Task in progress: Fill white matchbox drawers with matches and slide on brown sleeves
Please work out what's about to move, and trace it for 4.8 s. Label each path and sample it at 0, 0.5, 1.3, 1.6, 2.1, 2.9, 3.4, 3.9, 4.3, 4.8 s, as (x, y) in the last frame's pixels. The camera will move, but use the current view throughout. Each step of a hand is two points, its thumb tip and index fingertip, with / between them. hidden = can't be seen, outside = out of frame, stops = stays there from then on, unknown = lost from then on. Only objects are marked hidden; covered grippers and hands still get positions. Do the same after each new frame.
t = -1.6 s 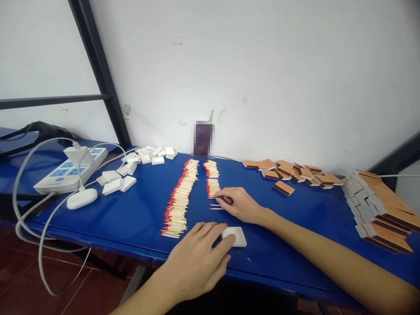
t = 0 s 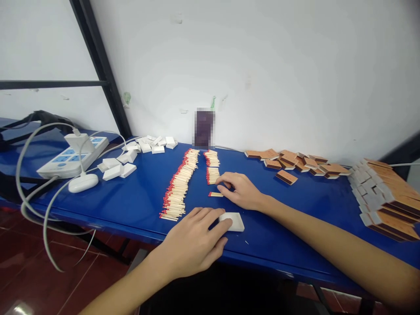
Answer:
left hand: (224, 238)/(233, 225) (225, 237)/(232, 225) (224, 237)/(231, 226) (224, 237)/(232, 226) (224, 237)/(232, 226) (223, 235)/(228, 213) (226, 237)/(221, 205) (227, 236)/(222, 205) (225, 236)/(225, 210) (225, 236)/(227, 218)
right hand: (219, 187)/(216, 187) (219, 187)/(213, 185) (221, 185)/(215, 188) (220, 187)/(221, 191) (219, 188)/(221, 191) (228, 190)/(221, 190) (226, 192)/(222, 190) (226, 191)/(220, 190) (223, 186)/(216, 188) (217, 191)/(214, 190)

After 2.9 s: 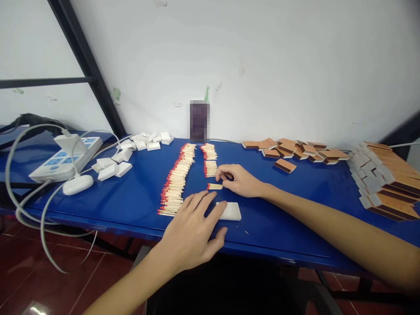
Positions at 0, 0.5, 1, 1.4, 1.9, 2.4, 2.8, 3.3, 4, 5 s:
left hand: (223, 227)/(227, 206) (226, 229)/(220, 198) (226, 228)/(221, 198) (225, 228)/(224, 202) (224, 228)/(226, 210) stops
right hand: (226, 182)/(219, 183) (225, 184)/(220, 183) (224, 183)/(218, 183) (221, 179)/(214, 181) (215, 184)/(212, 183) (214, 184)/(211, 181) (214, 184)/(211, 181) (215, 181)/(212, 180) (216, 179)/(213, 182) (218, 180)/(215, 182)

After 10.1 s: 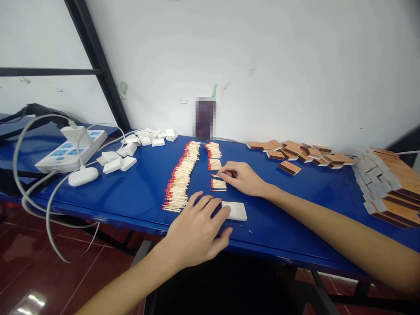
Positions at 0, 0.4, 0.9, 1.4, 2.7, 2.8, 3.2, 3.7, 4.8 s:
right hand: (221, 175)/(218, 178) (223, 176)/(217, 179) (223, 174)/(215, 172) (222, 173)/(214, 173) (223, 172)/(221, 179) (224, 172)/(223, 179) (229, 176)/(227, 179) (228, 177)/(225, 180) (224, 174)/(213, 171)

